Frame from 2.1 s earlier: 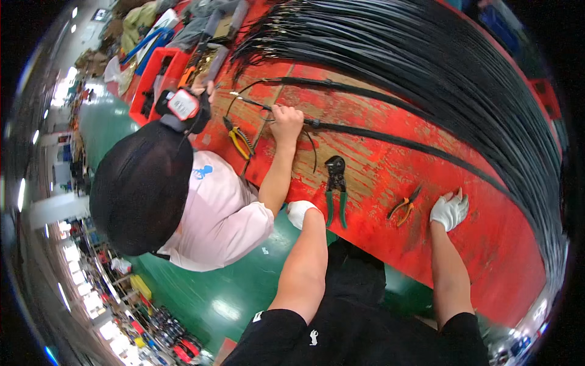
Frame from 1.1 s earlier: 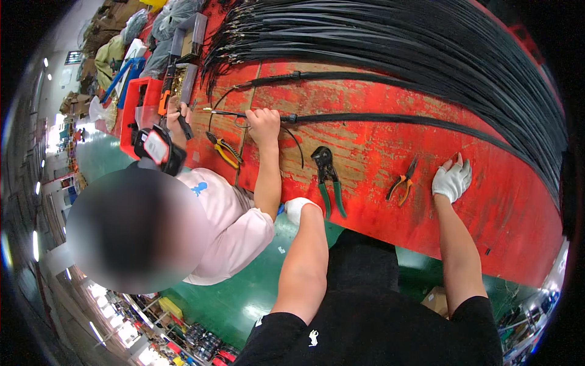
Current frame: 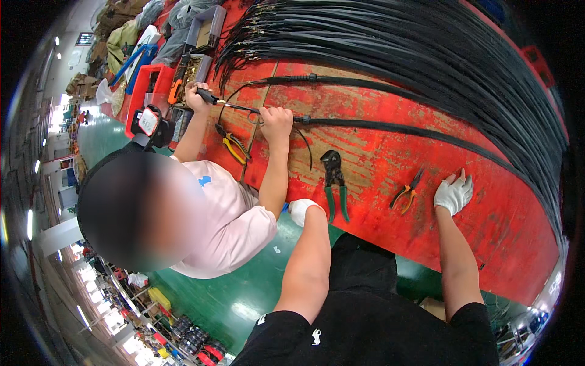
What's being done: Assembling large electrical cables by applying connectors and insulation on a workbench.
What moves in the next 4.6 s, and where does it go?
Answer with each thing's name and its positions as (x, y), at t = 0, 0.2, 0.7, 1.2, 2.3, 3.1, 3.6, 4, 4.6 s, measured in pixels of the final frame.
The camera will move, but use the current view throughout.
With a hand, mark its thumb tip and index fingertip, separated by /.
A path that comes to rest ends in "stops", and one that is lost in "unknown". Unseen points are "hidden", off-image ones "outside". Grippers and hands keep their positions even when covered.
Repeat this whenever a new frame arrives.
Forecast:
left hand: (295, 203)/(299, 205) (295, 204)/(300, 205) (297, 203)/(301, 204) (300, 203)/(304, 204) (294, 208)/(297, 208) (303, 217)/(303, 220) (250, 125)/(253, 127) (274, 156)/(277, 159) (297, 207)/(302, 208)

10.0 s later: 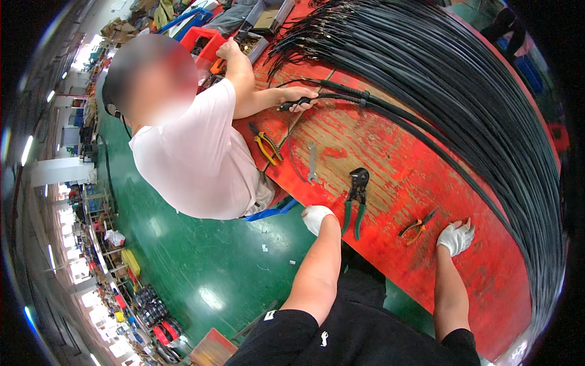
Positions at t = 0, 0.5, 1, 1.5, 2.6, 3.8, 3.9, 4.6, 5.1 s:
left hand: (305, 213)/(314, 215) (306, 214)/(315, 215) (303, 214)/(314, 215) (307, 214)/(316, 216) (304, 215)/(312, 216) (295, 210)/(301, 215) stops

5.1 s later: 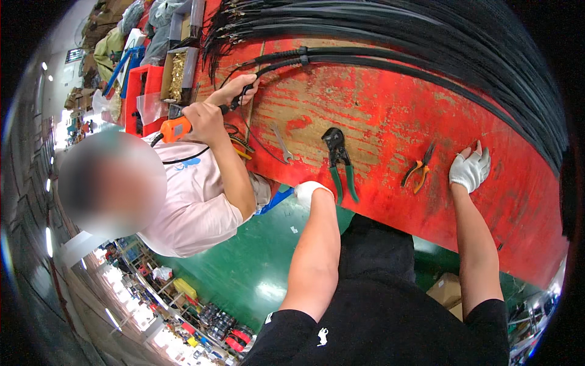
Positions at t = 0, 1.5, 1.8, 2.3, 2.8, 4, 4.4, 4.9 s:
left hand: (297, 189)/(304, 190) (299, 192)/(308, 189) (298, 193)/(308, 189) (305, 192)/(313, 191) (307, 191)/(309, 190) (318, 185)/(323, 182) (308, 187)/(314, 188) (306, 186)/(314, 181)

